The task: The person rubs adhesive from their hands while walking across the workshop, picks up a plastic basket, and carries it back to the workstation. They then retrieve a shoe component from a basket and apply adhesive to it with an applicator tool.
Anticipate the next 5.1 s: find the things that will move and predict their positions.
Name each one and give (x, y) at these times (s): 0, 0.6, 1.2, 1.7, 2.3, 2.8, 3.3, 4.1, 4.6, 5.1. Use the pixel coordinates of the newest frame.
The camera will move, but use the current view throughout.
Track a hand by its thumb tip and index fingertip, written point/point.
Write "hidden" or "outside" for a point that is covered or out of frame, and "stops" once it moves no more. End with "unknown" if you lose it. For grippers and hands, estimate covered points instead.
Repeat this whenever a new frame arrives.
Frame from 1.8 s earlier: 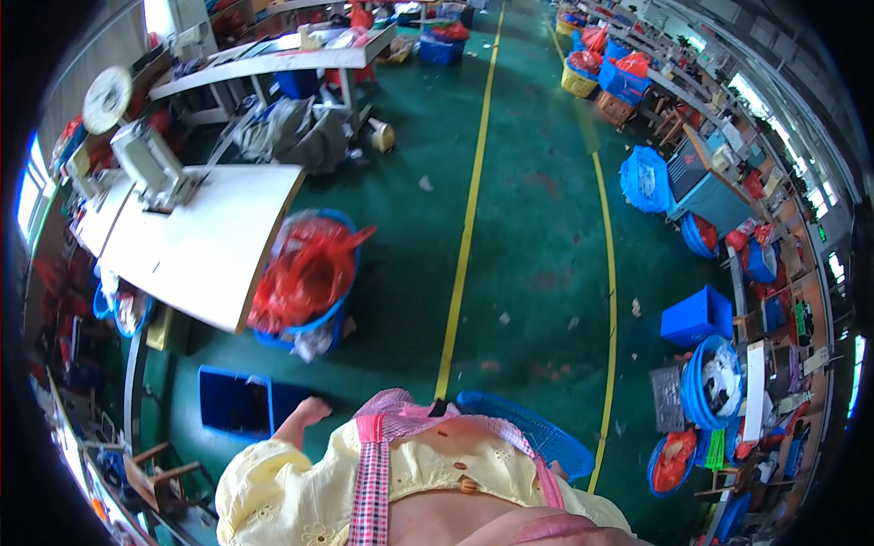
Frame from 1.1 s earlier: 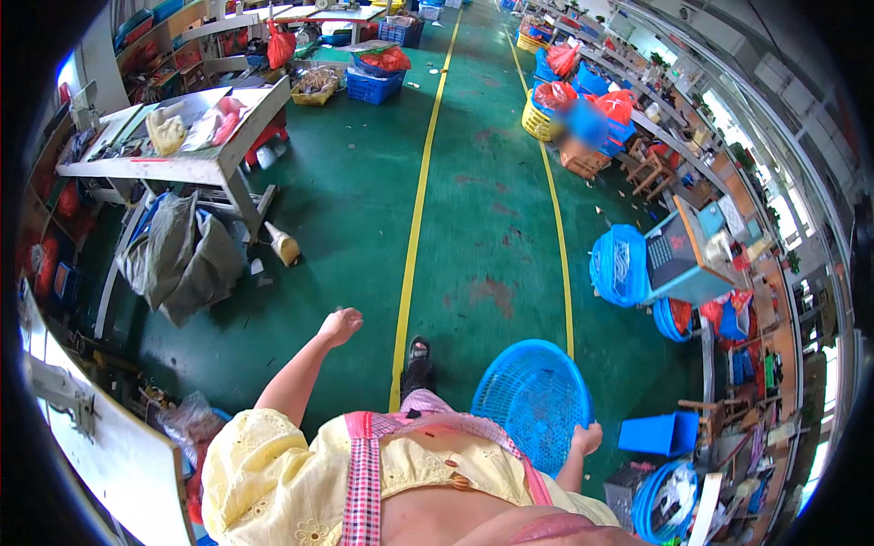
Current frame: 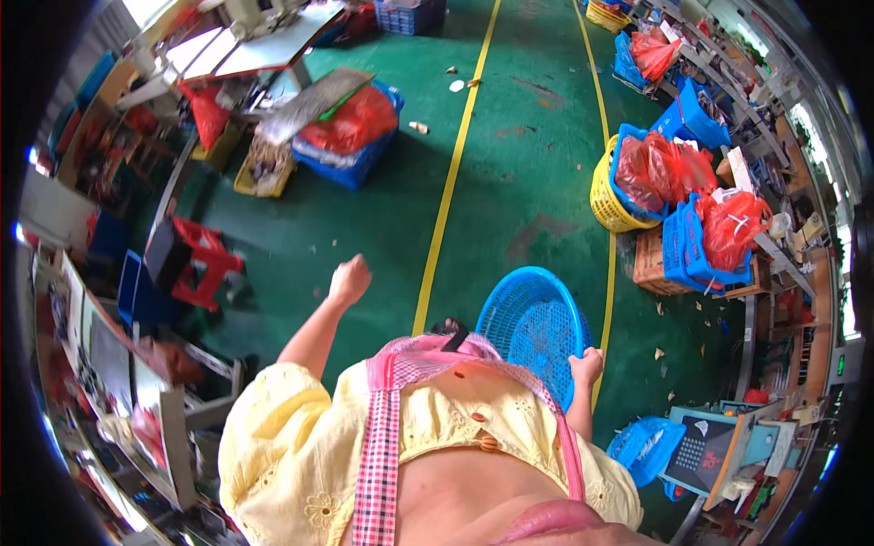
blue round plastic basket: (533, 334) (578, 131) (570, 50) (570, 14) outside outside outside outside outside outside
left hand: (370, 274)/(360, 268) (438, 74)/(434, 75) (441, 22)/(437, 32) outside outside outside outside outside outside outside
right hand: (577, 359)/(585, 360) (613, 155)/(620, 155) (598, 57)/(602, 57) (587, 20)/(590, 19) outside outside outside outside outside outside

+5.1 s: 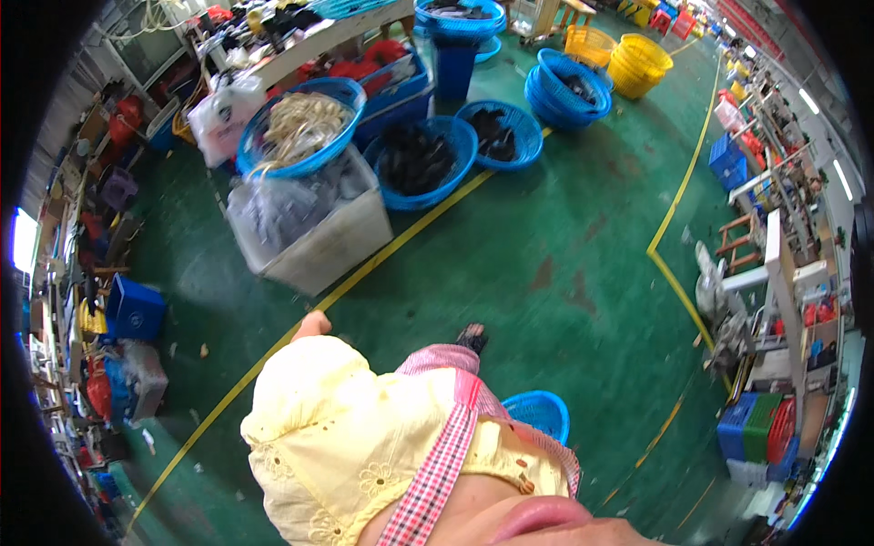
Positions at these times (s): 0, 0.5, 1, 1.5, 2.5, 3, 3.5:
blue round plastic basket: (537, 419) (638, 262) (671, 197) (698, 143) (716, 101) (718, 88) (717, 77)
left hand: (328, 330)/(322, 326) (611, 160)/(609, 159) (569, 122)/(561, 119) (658, 80)/(662, 78) (682, 64)/(680, 65) (707, 36)/(705, 31) unknown
right hand: (517, 436)/(524, 438) (652, 297)/(654, 304) (694, 228)/(697, 231) (712, 156)/(714, 160) (723, 105)/(725, 110) (725, 91)/(727, 94) (724, 80)/(725, 83)

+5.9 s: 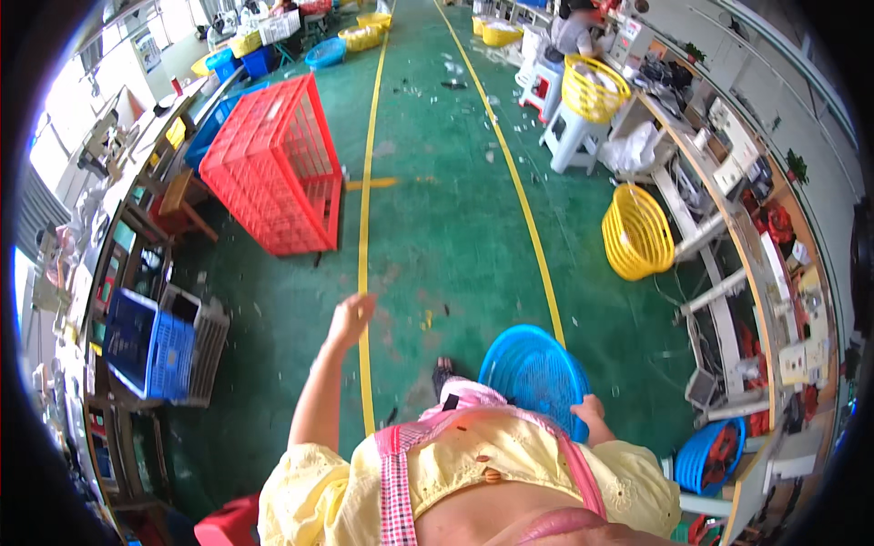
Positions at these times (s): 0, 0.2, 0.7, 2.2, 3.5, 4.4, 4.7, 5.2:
blue round plastic basket: (535, 382) (522, 297) (480, 162) (425, 34) (422, 8) (422, 2) stops
left hand: (367, 322)/(365, 317) (341, 314)/(339, 316) (343, 148)/(343, 151) (353, 51)/(352, 54) (375, 11)/(373, 13) (382, 2)/(381, 4) outside outside
right hand: (579, 413)/(587, 409) (559, 315)/(567, 314) (503, 170)/(512, 172) (432, 31)/(436, 33) (429, 4)/(432, 4) outside stops

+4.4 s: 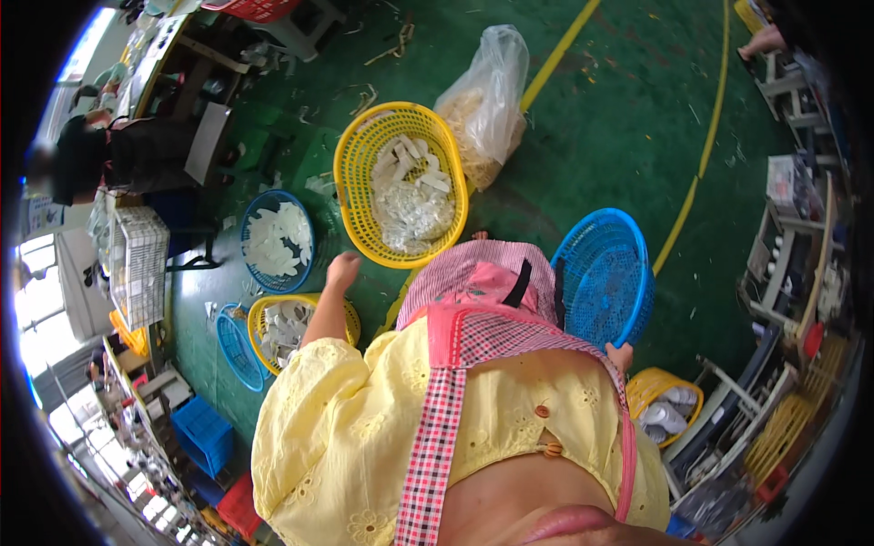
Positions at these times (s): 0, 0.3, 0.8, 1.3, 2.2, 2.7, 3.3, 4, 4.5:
blue round plastic basket: (601, 280) (607, 232) (608, 209) (596, 157) (609, 62) outside outside outside outside
left hand: (358, 264)/(356, 261) (472, 198)/(470, 189) (441, 222)/(436, 216) (436, 314)/(434, 319) (417, 70)/(415, 77) outside outside outside outside
right hand: (612, 344)/(618, 346) (637, 276)/(644, 278) (644, 248)/(650, 248) (652, 181)/(656, 181) (646, 81)/(650, 84) outside/(652, 2) outside outside unknown

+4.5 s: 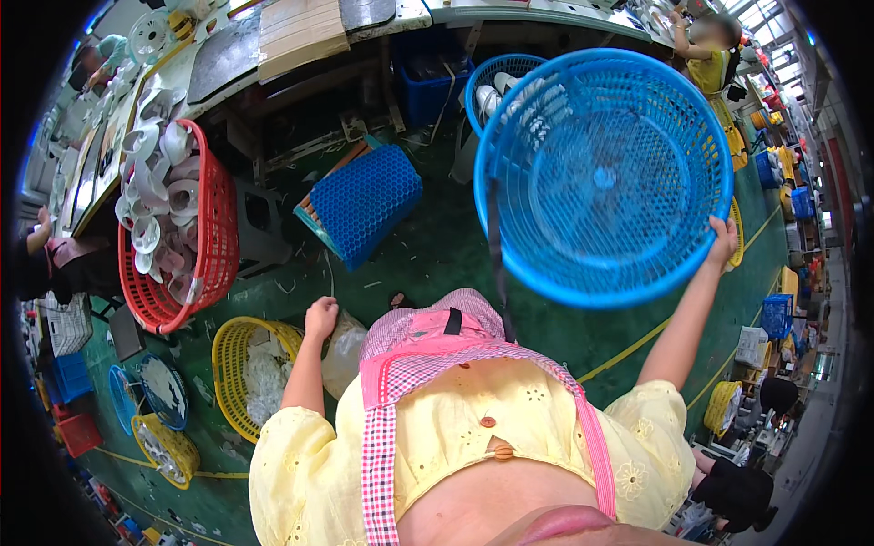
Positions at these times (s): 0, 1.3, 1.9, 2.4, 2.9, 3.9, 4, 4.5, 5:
blue round plastic basket: (604, 177) (538, 86) outside outside (201, 16) (173, 71) (175, 80) (155, 88) (155, 88)
red oval plastic basket: (179, 227) (179, 227) (179, 227) (179, 227) (179, 227) (189, 235) (197, 237) (189, 231) (182, 248)
white shoe upper: hidden hidden (149, 106) (149, 106) (157, 121) (182, 286) (190, 286) hidden hidden
white shoe upper: hidden hidden hidden hidden hidden hidden (155, 144) (155, 144) (131, 219)
left hand: (337, 307)/(335, 301) (318, 293)/(318, 292) (217, 267)/(222, 261) (132, 130)/(129, 127) (151, 112)/(140, 109) (165, 282)/(160, 285) (174, 284)/(165, 292) (153, 288)/(148, 289) (194, 329)/(196, 338)
right hand: (707, 217)/(712, 218) (598, 131)/(596, 136) (465, 61)/(455, 64) (275, 10)/(278, 8) (253, 1)/(255, 7) (216, 49)/(220, 53) (215, 53)/(220, 57) (185, 108)/(186, 110) (151, 196)/(135, 200)

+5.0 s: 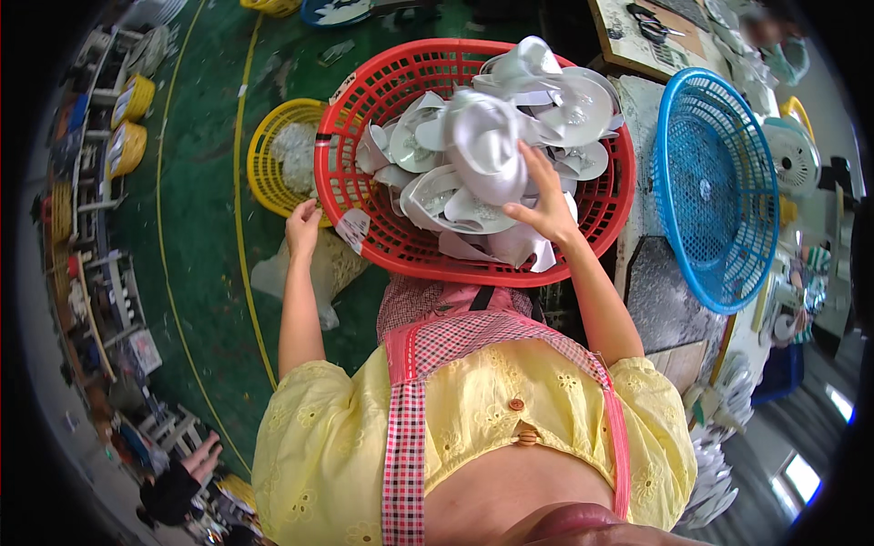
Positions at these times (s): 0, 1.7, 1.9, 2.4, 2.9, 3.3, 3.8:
small stack of white oblong shoe pieces: hidden (313, 186) (313, 186) (313, 186) (328, 195) (328, 195) (297, 199)
left hand: (322, 207)/(317, 197) (251, 217)/(268, 213) (256, 226)/(273, 225) (275, 202)/(301, 195) (312, 192)/(315, 190) (319, 207)/(316, 203) (292, 202)/(289, 199)
right hand: (505, 208)/(527, 143) (266, 225)/(285, 219) (251, 233)/(258, 226) (302, 196)/(308, 193) (338, 195)/(334, 186) (335, 207)/(343, 199) (296, 209)/(308, 205)

